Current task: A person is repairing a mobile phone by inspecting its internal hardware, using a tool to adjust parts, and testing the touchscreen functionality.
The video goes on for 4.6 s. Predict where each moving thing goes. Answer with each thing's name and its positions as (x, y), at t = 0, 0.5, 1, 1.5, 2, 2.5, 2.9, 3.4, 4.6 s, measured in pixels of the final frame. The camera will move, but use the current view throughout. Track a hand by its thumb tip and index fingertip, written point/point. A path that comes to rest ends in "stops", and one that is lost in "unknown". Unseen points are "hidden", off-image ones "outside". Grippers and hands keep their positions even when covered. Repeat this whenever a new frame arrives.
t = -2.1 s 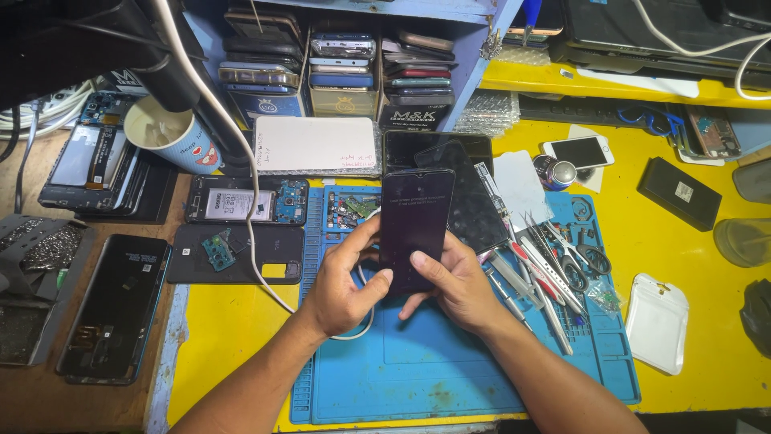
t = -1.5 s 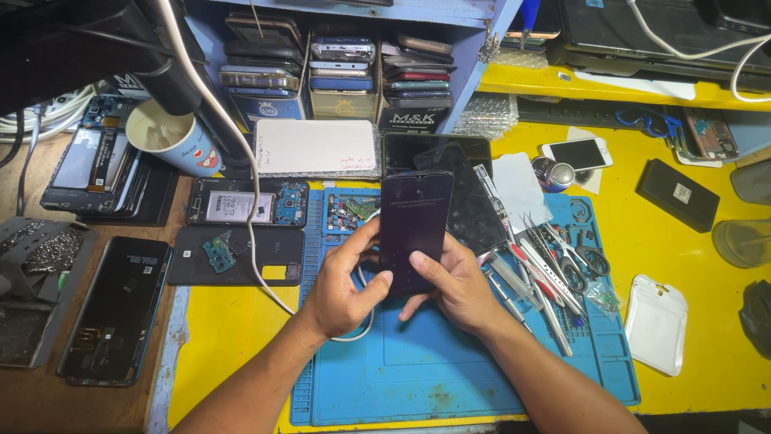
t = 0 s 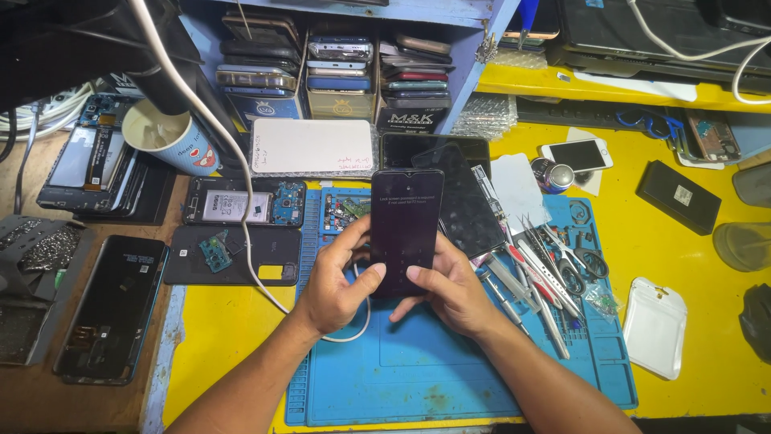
left hand: (379, 270)/(387, 215) (386, 255)/(389, 212) (383, 256)/(389, 215) (381, 256)/(386, 214) (382, 255)/(389, 213) (389, 256)/(395, 216) stops
right hand: (408, 269)/(395, 239) (409, 284)/(395, 226) (411, 283)/(396, 228) (405, 279)/(398, 229) (406, 266)/(396, 230) (405, 258)/(397, 237) stops

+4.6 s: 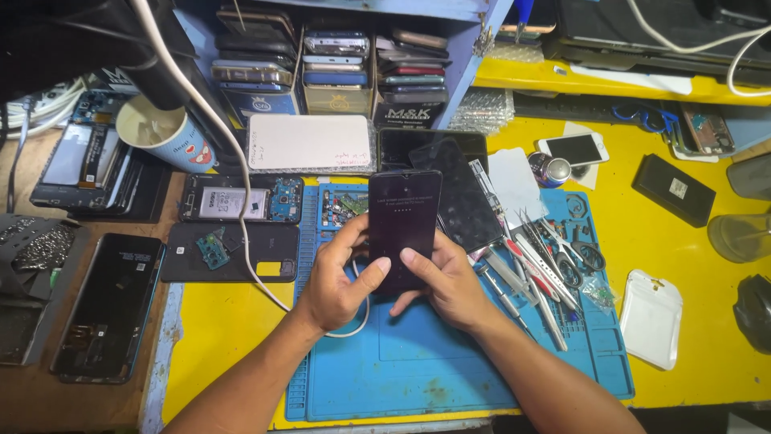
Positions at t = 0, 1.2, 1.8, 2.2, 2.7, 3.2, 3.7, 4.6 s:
Oppo smartphone with exposed back: (402, 233) (385, 231) (387, 230) (390, 231) (393, 234) (394, 235) (394, 234) (386, 231)
left hand: (387, 259)/(393, 217) (353, 228)/(369, 200) (351, 230)/(378, 205) (353, 232)/(379, 206) (353, 239)/(381, 214) (352, 241)/(379, 215) (354, 239)/(379, 213) (352, 237)/(369, 217)
right hand: (404, 253)/(392, 237) (408, 305)/(380, 225) (387, 303)/(378, 228) (385, 297)/(381, 228) (388, 290)/(381, 242) (391, 292)/(382, 246) (391, 293)/(383, 246) (400, 292)/(386, 235)

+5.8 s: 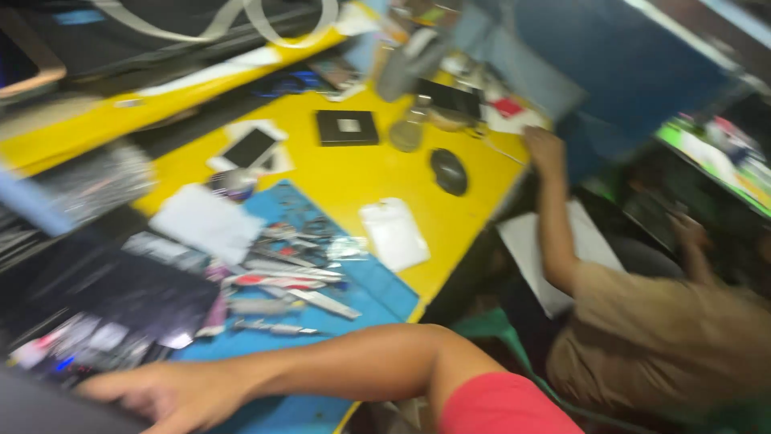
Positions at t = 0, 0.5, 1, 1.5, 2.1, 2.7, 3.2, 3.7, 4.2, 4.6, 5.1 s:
Oppo smartphone with exposed back: (54, 410) (49, 414) (44, 418) outside outside (35, 432) (42, 430) (54, 424) (67, 423) (54, 430) outside

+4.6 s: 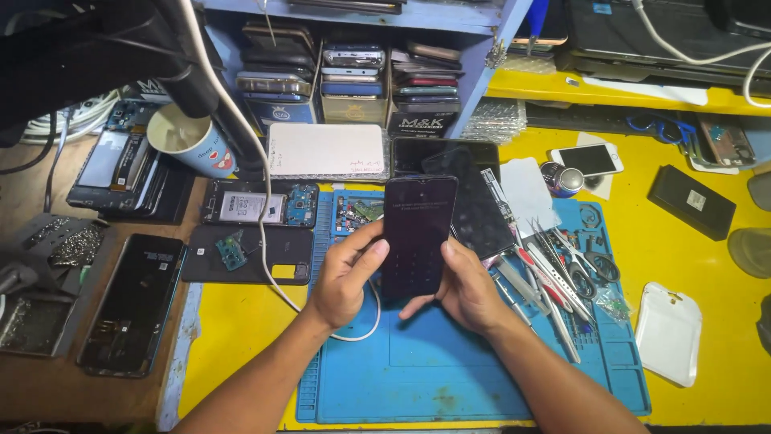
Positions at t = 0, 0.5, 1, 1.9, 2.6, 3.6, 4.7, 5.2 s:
Oppo smartphone with exposed back: (417, 237) (408, 232) (410, 233) (368, 235) (362, 235) (372, 239) (409, 270) (392, 262)
left hand: (384, 242)/(404, 218) (375, 232)/(397, 210) (375, 234)/(396, 211) (385, 258)/(391, 212) (343, 246)/(400, 214) (333, 228)/(406, 218) (375, 240)/(436, 249) (388, 246)/(396, 204)
right hand: (443, 247)/(405, 234) (407, 301)/(400, 228) (416, 292)/(401, 228) (395, 314)/(387, 264) (431, 273)/(426, 277) (434, 272)/(432, 282) (417, 289)/(419, 265) (453, 250)/(451, 214)

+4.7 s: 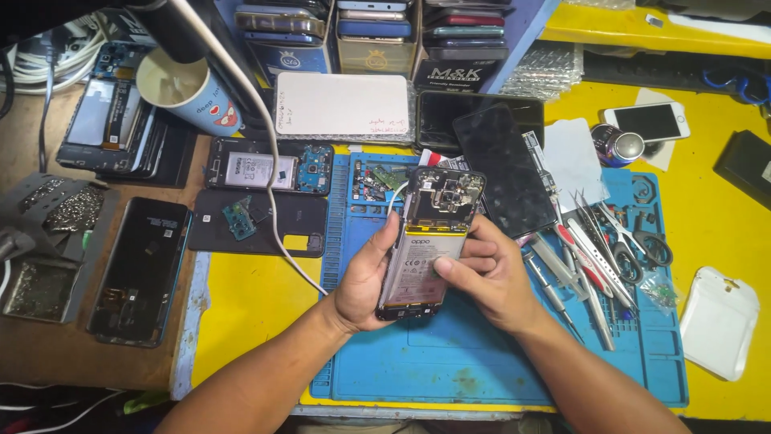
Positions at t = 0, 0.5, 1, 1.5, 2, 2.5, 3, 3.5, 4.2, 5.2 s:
Oppo smartphone with exposed back: (430, 244) (412, 235) (429, 338) stops
black smartphone: outside outside outside outside outside outside outside outside outside (201, 424)
left hand: (394, 211)/(464, 224) (411, 219)/(419, 169) (419, 353)/(392, 275) (397, 357)/(370, 284) (351, 302)/(359, 299) (356, 214)/(350, 212) (399, 239)/(390, 240) outside outside outside/(162, 382)
right hand: (439, 265)/(441, 238) (484, 225)/(483, 182) (531, 199)/(519, 185) (515, 201)/(503, 192) (557, 187)/(534, 175) (566, 177)/(545, 167) (557, 172)/(541, 171) (543, 166)/(533, 171) (546, 172)/(537, 165) (387, 314)/(373, 304)

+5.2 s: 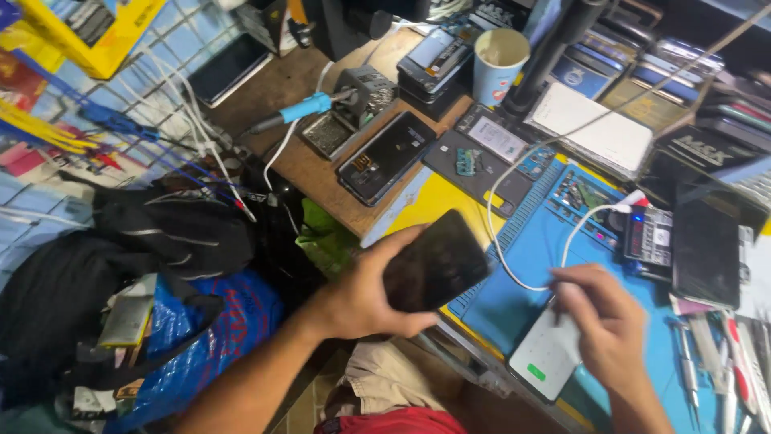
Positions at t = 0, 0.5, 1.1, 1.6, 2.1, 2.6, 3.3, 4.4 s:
black smartphone: (435, 264) (452, 278) (463, 295) (469, 286) (470, 288) (475, 270) (481, 277) (482, 275)
left hand: (426, 315)/(424, 225) (456, 305)/(430, 237) (438, 266)/(448, 287) (443, 258)/(452, 278) (443, 259)/(460, 265) (464, 249)/(472, 244) (448, 256)/(456, 274) (448, 254)/(456, 271)
right hand: (570, 287)/(557, 276) (483, 297)/(447, 269) (492, 309)/(447, 285) (482, 312)/(461, 282) (460, 332)/(465, 286) (465, 316)/(474, 272) (483, 320)/(486, 273) (469, 328)/(482, 271)

